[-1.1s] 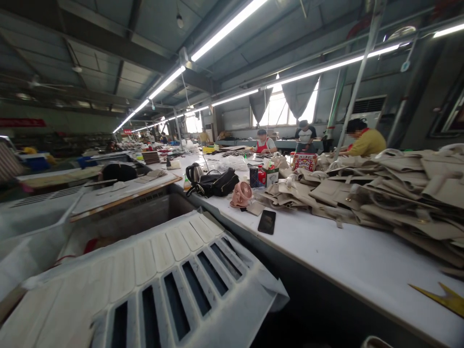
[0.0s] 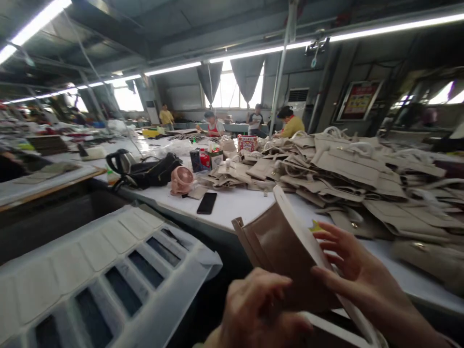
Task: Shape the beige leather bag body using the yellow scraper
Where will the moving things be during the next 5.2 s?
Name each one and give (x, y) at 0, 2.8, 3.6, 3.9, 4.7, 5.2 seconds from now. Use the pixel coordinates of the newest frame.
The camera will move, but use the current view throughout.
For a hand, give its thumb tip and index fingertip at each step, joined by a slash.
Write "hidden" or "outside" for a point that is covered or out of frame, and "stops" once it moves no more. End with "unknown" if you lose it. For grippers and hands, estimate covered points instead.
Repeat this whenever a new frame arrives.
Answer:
beige leather bag body: (330, 333) (308, 304) (315, 307) (315, 305) (319, 302) (323, 305)
beige oblong base panel: (297, 256) (315, 298) (320, 301) (319, 300) (324, 300) (328, 302)
left hand: (306, 329)/(289, 284) (258, 275)/(274, 273) (264, 275)/(276, 277) (267, 274)/(276, 275) (269, 273)/(276, 274) (277, 275)/(281, 283)
right hand: (317, 263)/(322, 227) (285, 298)/(271, 290) (284, 298)/(269, 290) (288, 298)/(270, 283) (290, 298)/(271, 278) (287, 296)/(274, 280)

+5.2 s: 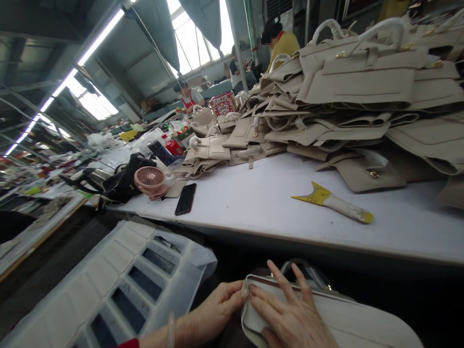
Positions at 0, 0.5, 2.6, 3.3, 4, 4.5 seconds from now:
beige leather bag body: (323, 321) (333, 339) (310, 326) (320, 331) (320, 327) (318, 321)
beige oblong base panel: (330, 319) (335, 336) (305, 321) (320, 331) (320, 327) (318, 321)
left hand: (253, 292)/(265, 294) (254, 296)/(259, 274) outside (396, 320)/(416, 337) (387, 318)/(412, 333) (342, 317)/(366, 306)
right hand: (271, 316)/(250, 299) (267, 343)/(240, 299) unknown

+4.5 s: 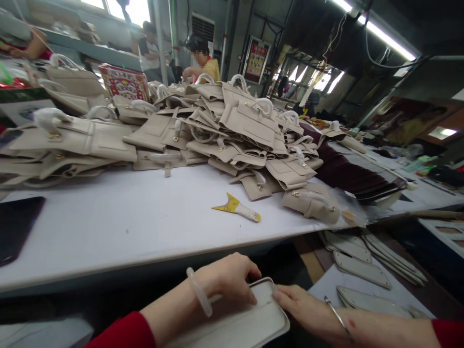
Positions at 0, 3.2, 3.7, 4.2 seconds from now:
beige leather bag body: (236, 321) outside outside outside
beige oblong base panel: (236, 321) outside outside (202, 347)
right hand: (268, 293)/(265, 310) (179, 308)/(176, 304) (162, 345)/(156, 335) (210, 320)/(194, 306)

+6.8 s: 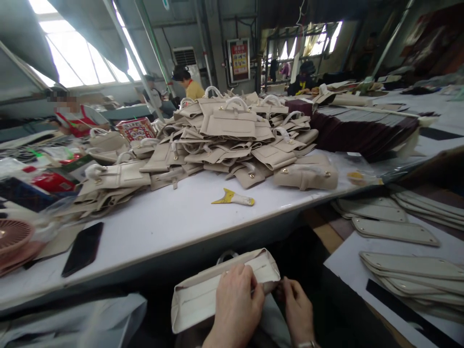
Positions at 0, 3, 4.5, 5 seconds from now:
beige leather bag body: (225, 293) (227, 288) (237, 277) (235, 278)
beige oblong base panel: (221, 292) (227, 286) (239, 279) (237, 281)
left hand: (252, 285)/(255, 291) (161, 293)/(184, 287) (291, 243)/(292, 275) (268, 282)/(293, 274)
right hand: (284, 284)/(278, 287) (233, 209)/(232, 200) unknown

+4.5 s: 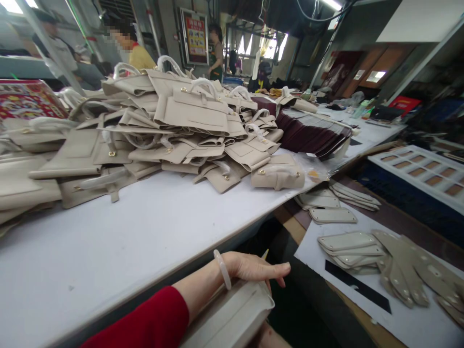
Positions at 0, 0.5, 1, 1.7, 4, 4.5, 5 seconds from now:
beige leather bag body: (231, 321) (225, 319) (227, 316) (227, 315) (245, 317) (239, 321) (237, 313)
beige oblong base panel: (233, 323) (229, 323) (232, 320) (233, 318) (250, 316) (243, 321) (241, 313)
yellow scraper: hidden hidden hidden (278, 316) hidden (272, 254) (271, 256)
left hand: (289, 262)/(288, 293) (270, 316)/(285, 286) (269, 318)/(281, 273) (271, 314)/(277, 261) (252, 276)/(248, 300) (250, 276)/(238, 299) (250, 277)/(237, 245)

